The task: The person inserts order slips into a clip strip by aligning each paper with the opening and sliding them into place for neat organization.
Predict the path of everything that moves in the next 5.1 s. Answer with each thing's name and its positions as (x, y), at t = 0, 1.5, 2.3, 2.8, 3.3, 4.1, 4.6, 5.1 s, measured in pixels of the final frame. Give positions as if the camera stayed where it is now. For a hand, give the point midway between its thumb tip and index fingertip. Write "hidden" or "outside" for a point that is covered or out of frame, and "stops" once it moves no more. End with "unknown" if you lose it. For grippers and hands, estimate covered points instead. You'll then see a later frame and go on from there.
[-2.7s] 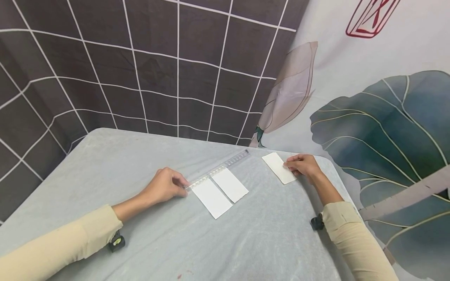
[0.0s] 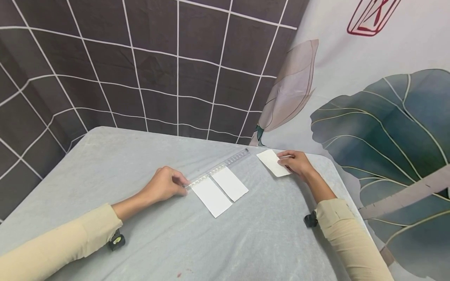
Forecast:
cream paper order slip: (274, 163) (266, 162) (262, 161) (260, 161) (259, 162) (258, 162) stops
right hand: (282, 159) (274, 158) (269, 156) (267, 156) (266, 156) (263, 157) stops

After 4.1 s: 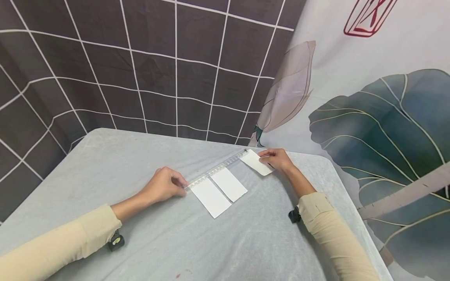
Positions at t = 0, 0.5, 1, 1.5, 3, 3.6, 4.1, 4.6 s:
cream paper order slip: (257, 162) (255, 163) (254, 164) (253, 167) (250, 168) stops
right hand: (262, 157) (261, 157) (259, 158) (257, 159) (255, 161) stops

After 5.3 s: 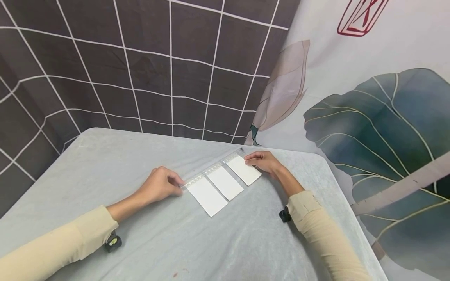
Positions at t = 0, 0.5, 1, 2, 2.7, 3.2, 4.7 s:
left hand: (185, 191) (185, 190) (184, 190) (185, 189) (185, 189) (184, 189) (181, 173)
right hand: (249, 161) (248, 161) (246, 162) (252, 150) (248, 149) (245, 150) (250, 151)

